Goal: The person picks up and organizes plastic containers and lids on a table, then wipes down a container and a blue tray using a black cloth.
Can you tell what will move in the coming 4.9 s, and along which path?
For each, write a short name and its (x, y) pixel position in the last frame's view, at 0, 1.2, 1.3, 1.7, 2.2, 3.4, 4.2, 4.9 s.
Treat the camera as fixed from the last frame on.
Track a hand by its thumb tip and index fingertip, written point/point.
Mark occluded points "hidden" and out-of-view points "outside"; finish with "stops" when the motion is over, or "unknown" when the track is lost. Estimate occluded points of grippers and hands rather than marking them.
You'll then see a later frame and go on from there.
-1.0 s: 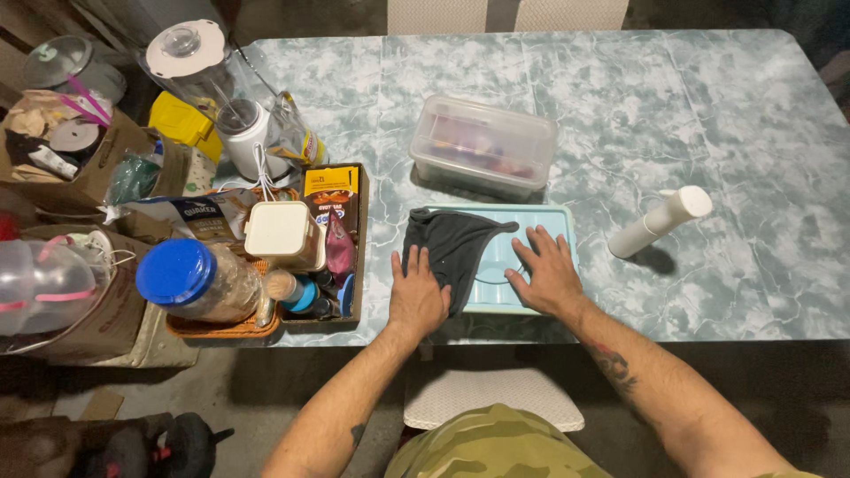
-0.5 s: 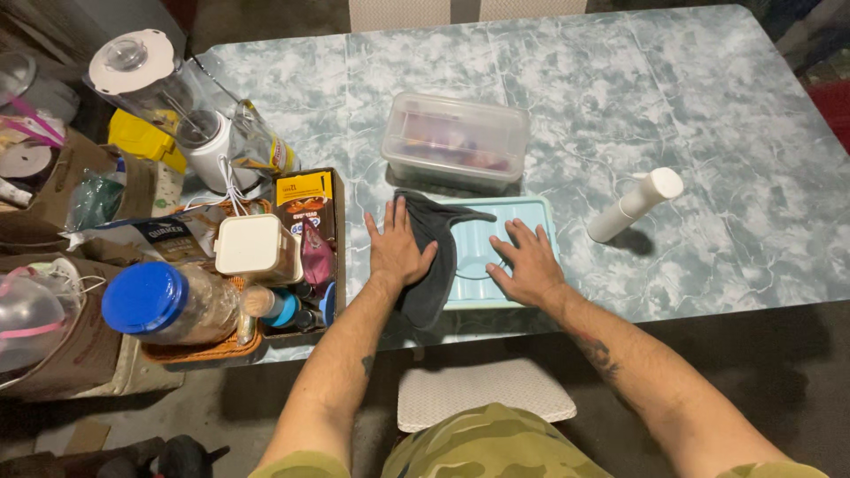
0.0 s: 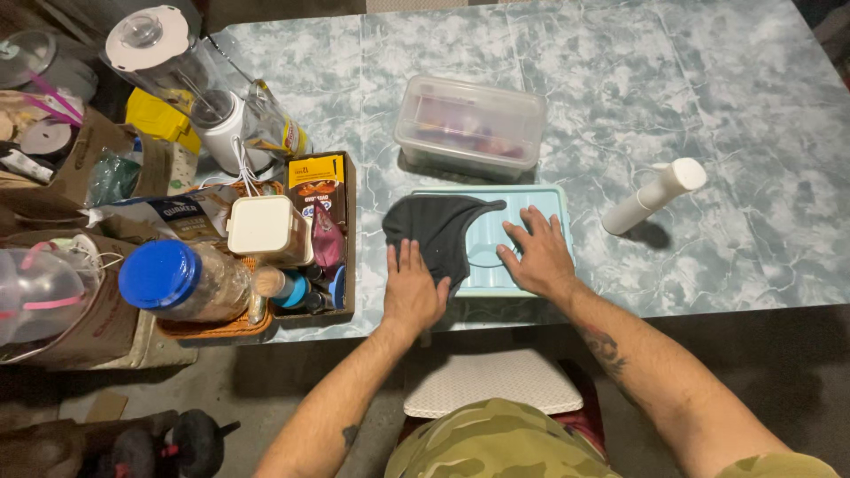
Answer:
black cloth: (434, 235) (445, 240) (452, 235) (455, 250) (456, 253) (461, 272) (468, 269) (458, 272)
left hand: (446, 281)/(415, 249) (489, 244)/(466, 202) (493, 258)/(478, 215) (476, 293)/(474, 260) (493, 276)/(486, 257) (502, 294)/(498, 269) (530, 302)/(498, 252) (488, 311)/(483, 268)
right hand: (501, 249)/(506, 225) (510, 247)/(517, 215) (511, 244)/(521, 208) (509, 244)/(516, 210) (510, 247)/(515, 217) (516, 239)/(516, 229) (519, 243)/(513, 224) (517, 243)/(514, 220)

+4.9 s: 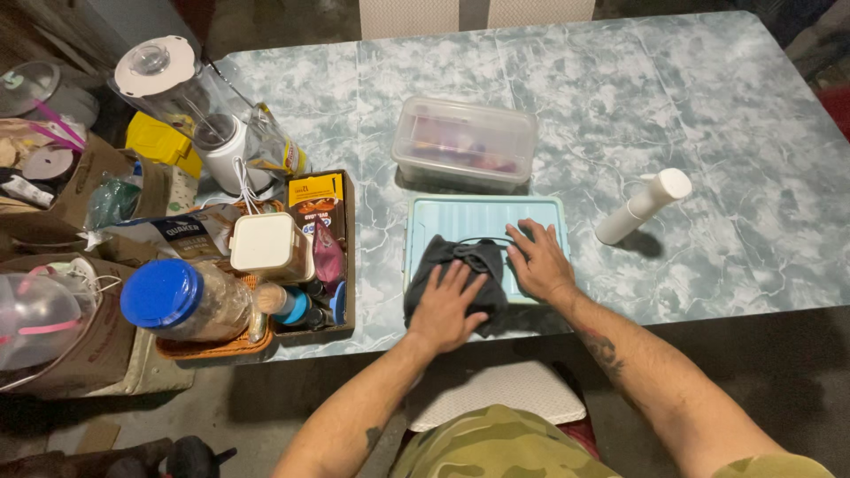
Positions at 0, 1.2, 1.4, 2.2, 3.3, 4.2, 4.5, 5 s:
black cloth: (454, 278) (438, 241) (439, 240) (451, 245) (506, 268) (503, 253) (533, 278) (556, 292)
left hand: (485, 315)/(479, 273) (443, 199)/(432, 182) (474, 211)/(465, 188) (512, 239)/(509, 202) (455, 272)/(435, 246) (475, 272)/(436, 239) stops
right hand: (511, 248)/(508, 225) (505, 263)/(508, 228) (505, 265)/(510, 224) (509, 263)/(522, 217) (537, 286)/(553, 248) (506, 224)/(537, 185) (518, 314)/(517, 269) (523, 326)/(522, 276)

